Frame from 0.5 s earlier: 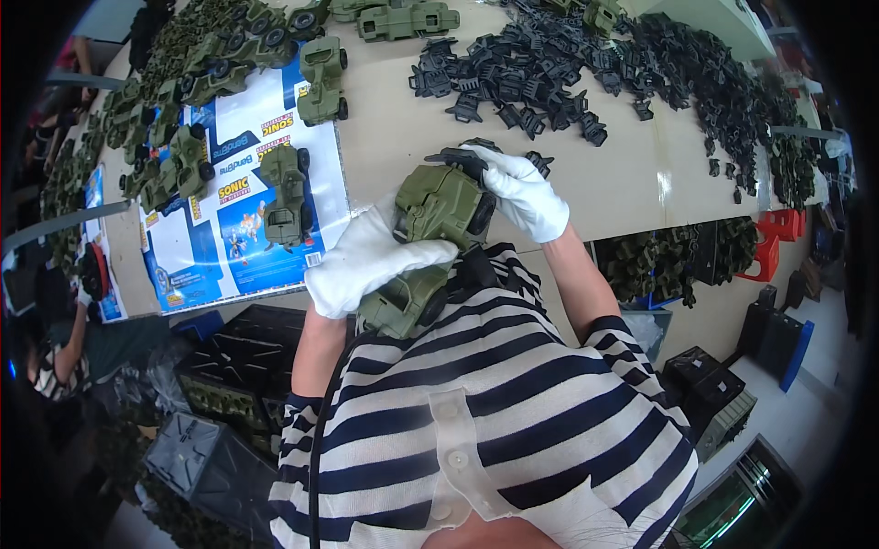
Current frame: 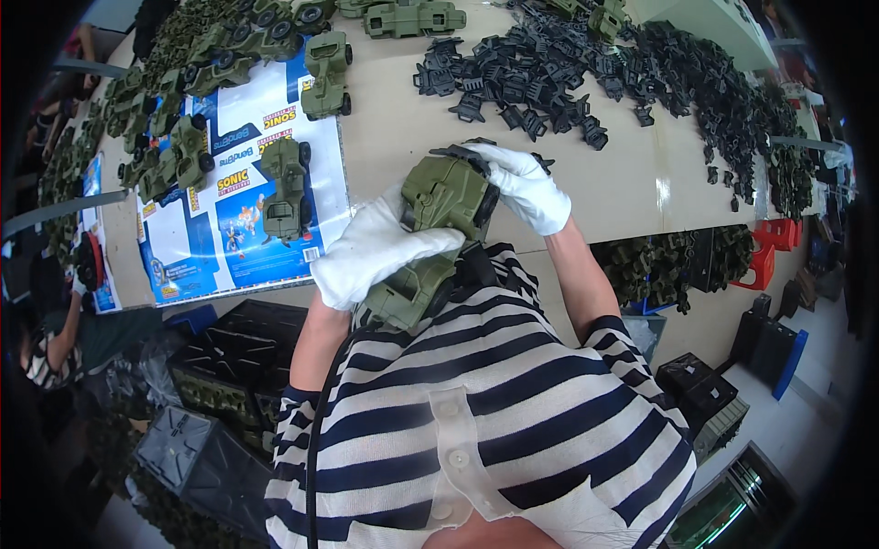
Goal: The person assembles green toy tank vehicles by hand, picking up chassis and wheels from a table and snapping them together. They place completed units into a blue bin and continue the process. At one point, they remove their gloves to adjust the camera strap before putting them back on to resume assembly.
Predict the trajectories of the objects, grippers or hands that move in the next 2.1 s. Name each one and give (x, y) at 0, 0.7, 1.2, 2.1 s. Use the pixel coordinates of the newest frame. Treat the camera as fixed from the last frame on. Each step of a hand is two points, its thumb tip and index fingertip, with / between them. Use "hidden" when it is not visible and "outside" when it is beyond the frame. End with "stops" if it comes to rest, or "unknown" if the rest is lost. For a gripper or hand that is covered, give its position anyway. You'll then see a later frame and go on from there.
green toy military vehicle: (430, 240) (428, 229) (419, 229) (410, 232)
black plastic bumper piece: (463, 155) (457, 145) (445, 142) (407, 154)
left hand: (456, 236)/(434, 188) (454, 218)/(437, 193) (437, 223)/(425, 193) (411, 190)/(390, 142)
right hand: (488, 172)/(464, 149) (482, 154)/(460, 140) (468, 153)/(444, 131) (408, 210)/(411, 147)

